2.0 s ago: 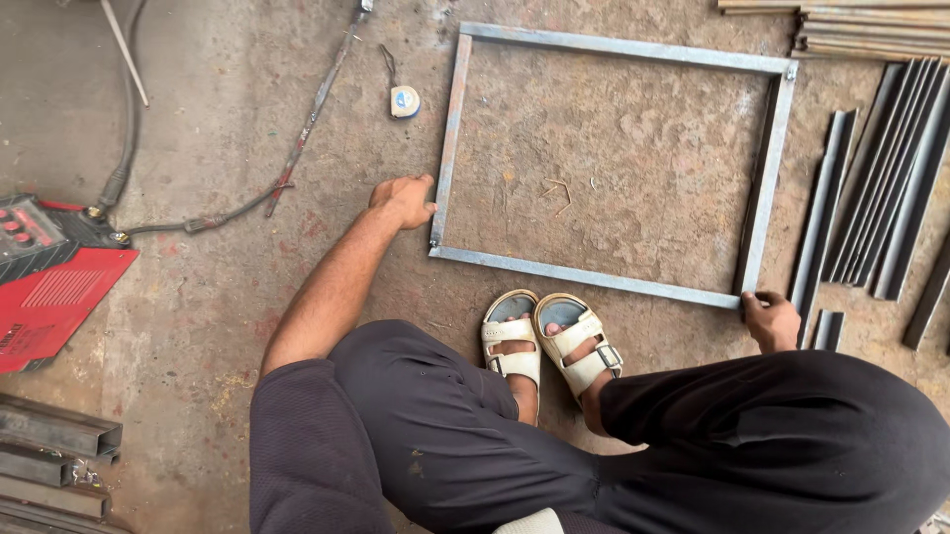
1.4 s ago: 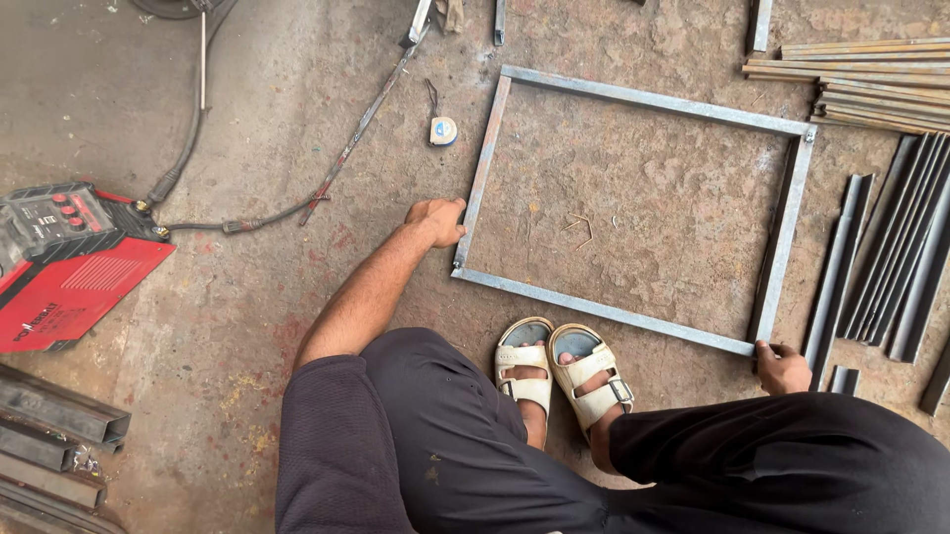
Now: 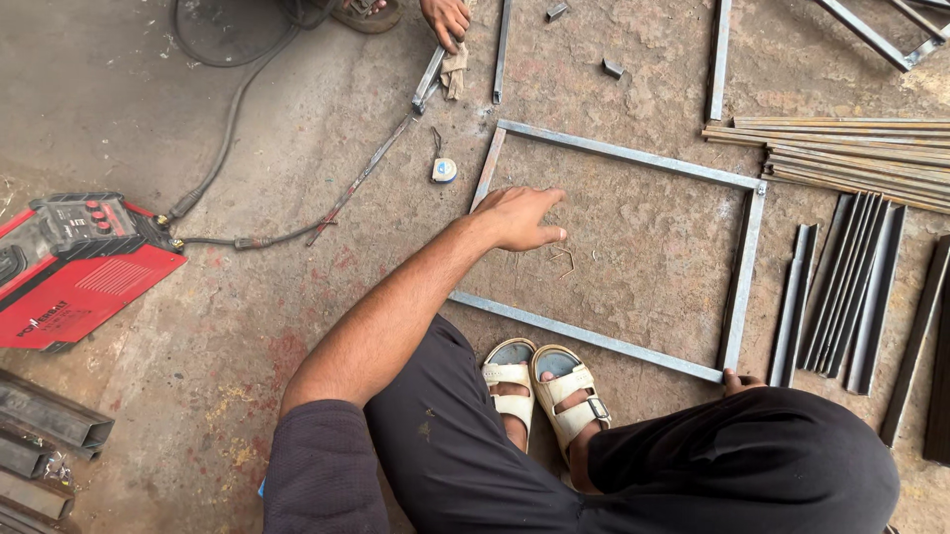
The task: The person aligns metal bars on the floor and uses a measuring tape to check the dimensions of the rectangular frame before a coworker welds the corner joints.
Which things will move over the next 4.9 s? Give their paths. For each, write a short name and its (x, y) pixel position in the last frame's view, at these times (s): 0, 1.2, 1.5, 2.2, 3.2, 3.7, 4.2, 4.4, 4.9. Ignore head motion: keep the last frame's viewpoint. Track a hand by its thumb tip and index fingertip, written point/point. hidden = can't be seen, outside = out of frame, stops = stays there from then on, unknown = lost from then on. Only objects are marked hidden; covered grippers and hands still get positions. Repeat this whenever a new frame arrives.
left hand: (559, 239)/(560, 200) (567, 243)/(564, 201) (560, 238)/(555, 200) (562, 237)/(561, 195) (568, 239)/(565, 201) (570, 186)/(563, 166) (568, 190)/(569, 172) (572, 198)/(569, 178) (539, 218)/(533, 197)
right hand: (721, 357)/(731, 373) (807, 178)/(830, 165) (666, 280)/(678, 251) (776, 452)/(803, 471) (875, 467)/(842, 439) (854, 472)/(848, 447) (694, 506)/(673, 491) (672, 371)/(651, 362) (687, 229)/(681, 215)

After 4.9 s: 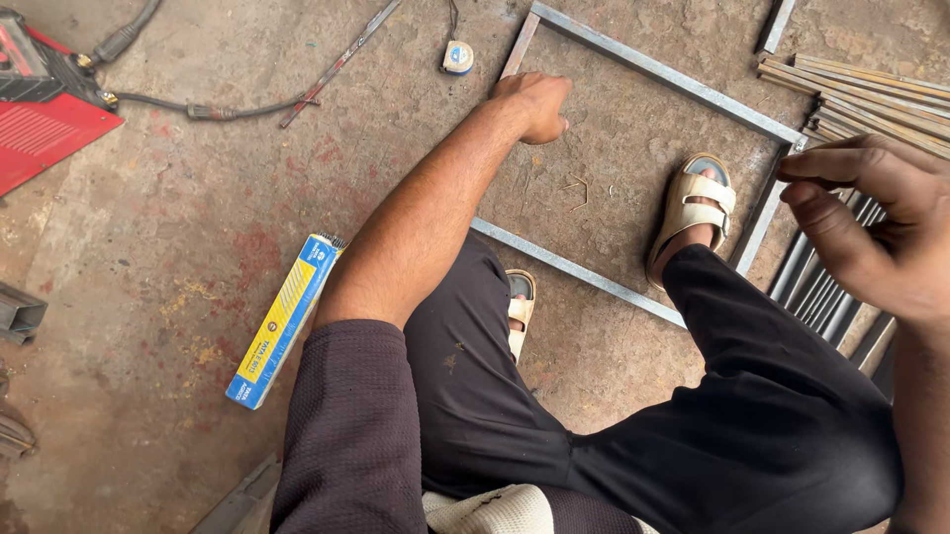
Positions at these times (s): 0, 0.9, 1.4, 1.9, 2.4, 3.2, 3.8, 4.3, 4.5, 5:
left hand: (561, 127)/(557, 97) (559, 138)/(555, 104) (563, 139)/(559, 105) (602, 119)/(595, 48) (578, 120)/(571, 69) (574, 126)/(568, 87) stops
right hand: (793, 184)/(791, 165) (809, 216)/(806, 196) (807, 225)/(805, 206) (738, 142)/(776, 81) (735, 184)/(727, 140) (726, 195)/(718, 151) stops

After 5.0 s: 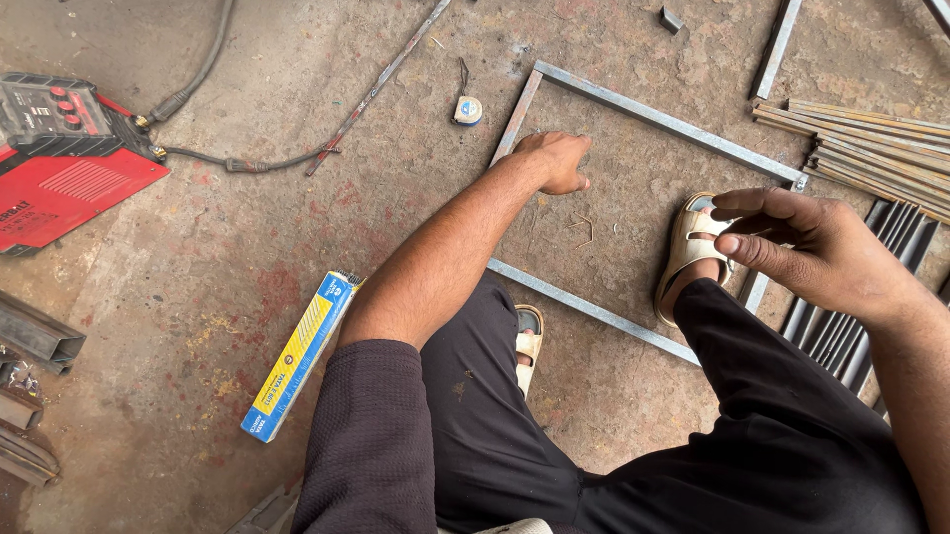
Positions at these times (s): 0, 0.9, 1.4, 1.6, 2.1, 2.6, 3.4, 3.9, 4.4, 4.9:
blue and white tape measure: (468, 110) (468, 110) (468, 110) (468, 110) (468, 110) (468, 110) (486, 108) (497, 106) (724, 87) (700, 134)
left hand: (584, 187)/(580, 149) (593, 187)/(583, 153) (606, 167)/(593, 134) (618, 168)/(610, 126) (529, 168)/(522, 127) (538, 174)/(530, 143) (455, 137)/(463, 115) (501, 125)/(494, 93) (732, 69)/(745, 48) (685, 100)/(693, 121)
right hand: (729, 249)/(718, 212) (726, 246)/(712, 211) (851, 221)/(884, 172) (896, 226)/outside (825, 258)/(843, 243) (805, 281)/(823, 264) (822, 334)/(848, 317) (751, 246)/(759, 221) (675, 132)/(755, 43) (672, 157)/(718, 94)

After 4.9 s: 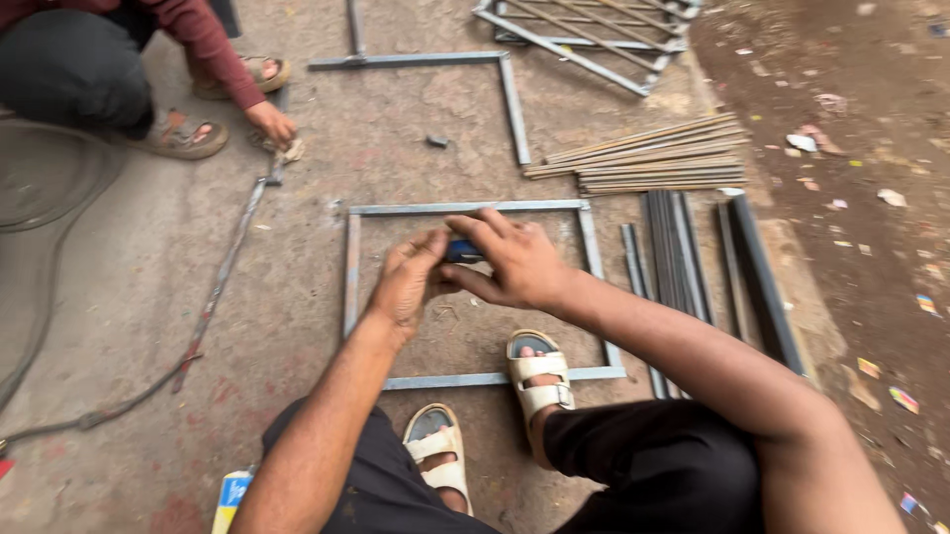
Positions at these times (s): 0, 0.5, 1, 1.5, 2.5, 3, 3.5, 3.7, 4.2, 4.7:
blue and white tape measure: (462, 249) (490, 279) (605, 169) (498, 237) (502, 188) (499, 199) (520, 209) (492, 224) (545, 212) (619, 210)
left hand: (439, 229)/(460, 235) (464, 263)/(451, 253) (409, 244)/(393, 232) (498, 299)/(473, 262) (379, 289)/(353, 267) (384, 292)/(357, 268) (382, 294)/(359, 272) (383, 291)/(360, 268) (378, 299)/(352, 273) (376, 294)/(349, 269)
right hand: (450, 276)/(454, 221) (488, 290)/(489, 252) (615, 206)/(596, 193) (506, 240)/(494, 242) (508, 193)/(501, 193) (503, 207)/(497, 203) (526, 215)/(520, 216) (500, 228)/(492, 232) (558, 214)/(542, 216) (628, 212)/(626, 216)

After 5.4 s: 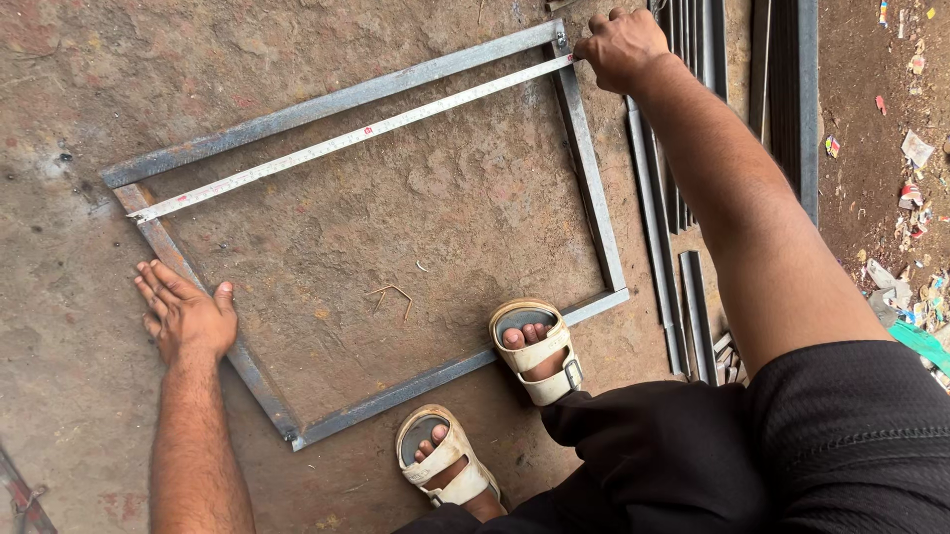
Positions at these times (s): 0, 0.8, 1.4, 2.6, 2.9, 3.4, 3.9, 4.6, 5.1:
blue and white tape measure: (585, 55) (583, 47) (569, 77) (587, 193) (603, 235) (613, 251) (609, 235) (629, 230) (624, 221)
left hand: (228, 288)/(147, 263) (224, 281)/(137, 258) (214, 275)/(126, 251) (191, 448)/(86, 418) outside/(258, 533) (310, 526)/(223, 487) (301, 527)/(241, 505) outside/(231, 497) unknown
right hand: (610, 58)/(587, 53) (604, 57)/(574, 50) (565, 81)/(558, 74) (585, 209)/(571, 191) (603, 248)/(591, 236) (612, 260)/(598, 247) (609, 246)/(597, 234) (644, 238)/(620, 230) (640, 228)/(614, 216)

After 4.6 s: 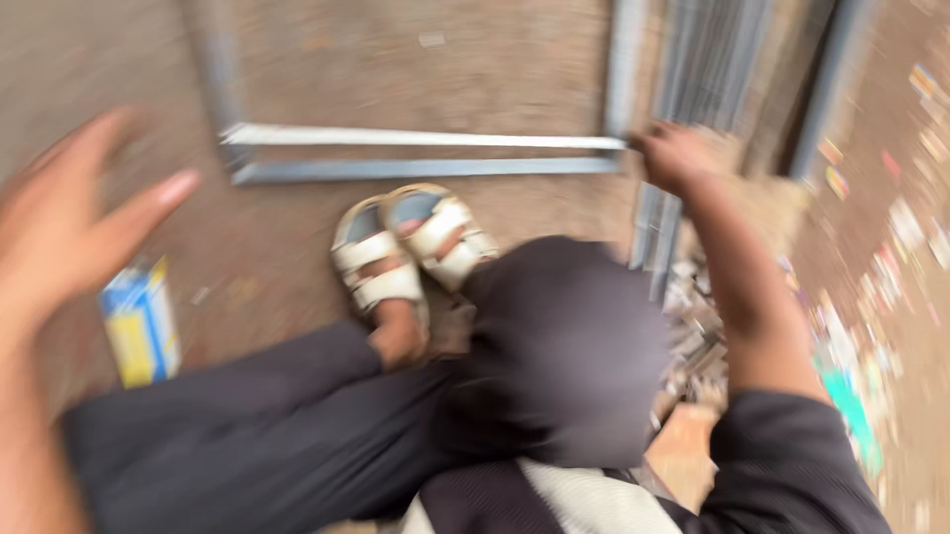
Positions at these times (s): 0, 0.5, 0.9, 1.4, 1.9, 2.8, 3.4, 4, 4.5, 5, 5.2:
blue and white tape measure: (638, 142) (637, 134) (637, 136) (621, 163) (590, 204) (574, 220) (581, 210) (580, 192) (553, 165) (392, 136) (364, 145)
right hand: (651, 154)/(630, 141) (651, 143)/(629, 127) (650, 145)/(629, 130) (629, 168)/(612, 149) (574, 208)/(576, 188) (567, 213)/(574, 204) (572, 206)/(579, 196) (573, 192)/(576, 183) (542, 171)/(551, 154) (465, 186)/(447, 178) (486, 183)/(465, 180)

